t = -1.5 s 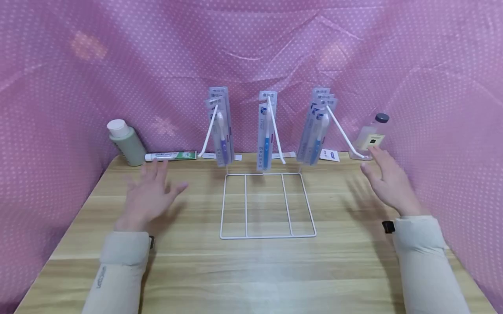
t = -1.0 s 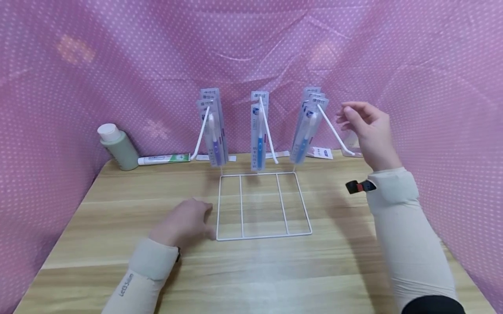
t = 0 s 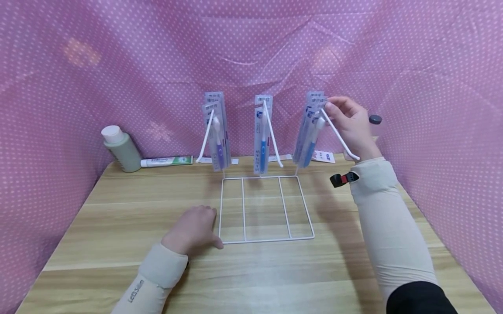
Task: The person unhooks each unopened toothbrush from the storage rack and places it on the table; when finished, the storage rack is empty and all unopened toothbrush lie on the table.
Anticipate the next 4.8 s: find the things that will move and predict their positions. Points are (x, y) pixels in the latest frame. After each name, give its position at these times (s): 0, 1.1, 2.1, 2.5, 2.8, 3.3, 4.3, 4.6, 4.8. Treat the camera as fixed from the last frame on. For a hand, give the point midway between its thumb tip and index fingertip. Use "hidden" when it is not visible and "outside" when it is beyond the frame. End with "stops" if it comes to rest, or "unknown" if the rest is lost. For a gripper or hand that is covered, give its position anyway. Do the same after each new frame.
packaged blue toothbrush: (310, 138) (335, 180) (357, 195) (361, 197) (344, 201) (337, 205) (334, 207) stops
right hand: (322, 104) (344, 140) (374, 147) (363, 150) (341, 158) (329, 172) (327, 176) (327, 145) (332, 110)

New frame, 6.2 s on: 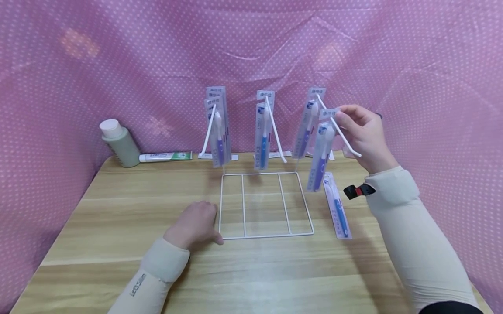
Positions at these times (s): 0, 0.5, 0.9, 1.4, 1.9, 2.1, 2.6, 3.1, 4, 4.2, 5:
packaged purple toothbrush: (322, 152) (339, 182) (352, 193) (371, 189) (359, 193) (352, 197) (349, 203) stops
packaged purple toothbrush: (309, 123) (309, 123) (309, 123) (309, 123) (309, 123) (309, 123) (309, 123) (309, 123) (308, 123) (308, 123) (316, 141)
right hand: (332, 115) (349, 140) (364, 149) (376, 142) (350, 156) (341, 165) (338, 172) (338, 172) (320, 90) (318, 93) (323, 106)

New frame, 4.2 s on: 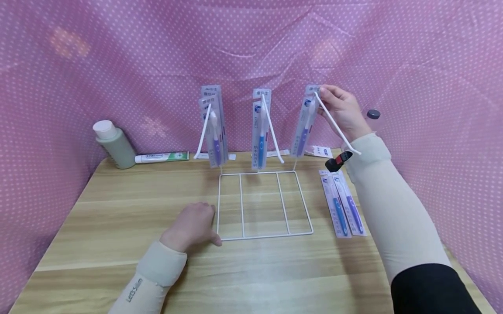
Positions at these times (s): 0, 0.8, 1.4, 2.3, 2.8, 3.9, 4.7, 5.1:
packaged purple toothbrush: (306, 121) (314, 140) (332, 168) (372, 193) (373, 191) (363, 202) (362, 203) (349, 174)
right hand: (315, 90) (321, 103) (338, 127) (378, 144) (370, 149) (349, 171) (348, 172) (340, 153)

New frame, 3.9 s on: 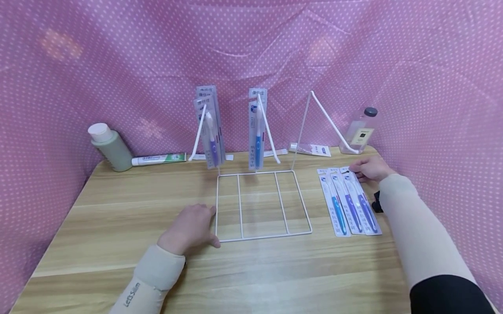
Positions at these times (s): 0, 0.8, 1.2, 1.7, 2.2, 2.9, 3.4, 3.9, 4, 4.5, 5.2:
packaged blue toothbrush: (257, 129) (257, 129) (257, 129) (257, 129) (257, 129) (256, 129) (259, 137) (265, 157) (267, 163) (276, 186) (311, 211)
right hand: (347, 169) (346, 170) (337, 151) (289, 121) (264, 95) (260, 95) (260, 99) (267, 120) (268, 125) (275, 148) (313, 166)

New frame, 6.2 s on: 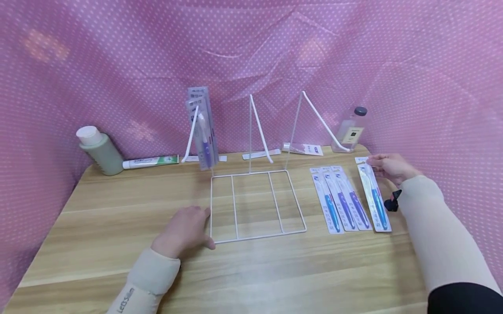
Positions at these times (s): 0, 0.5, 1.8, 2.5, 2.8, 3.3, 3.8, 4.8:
packaged blue toothbrush: (373, 194) (366, 198) stops
left hand: (208, 233) (209, 231) (209, 230) (208, 235) (209, 234) (209, 231) (181, 139) (189, 104)
right hand: (361, 162) (353, 167) (352, 167) (305, 209) (294, 223) stops

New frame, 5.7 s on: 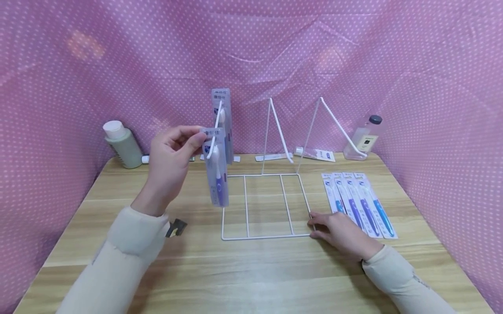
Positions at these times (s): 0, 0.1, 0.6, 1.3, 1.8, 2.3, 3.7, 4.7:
packaged purple toothbrush: (216, 167) (214, 173) (211, 202) (191, 208) (196, 209) (193, 214) stops
left hand: (203, 133) (202, 138) (198, 156) (180, 157) (188, 167) (192, 175) (191, 181) (190, 157)

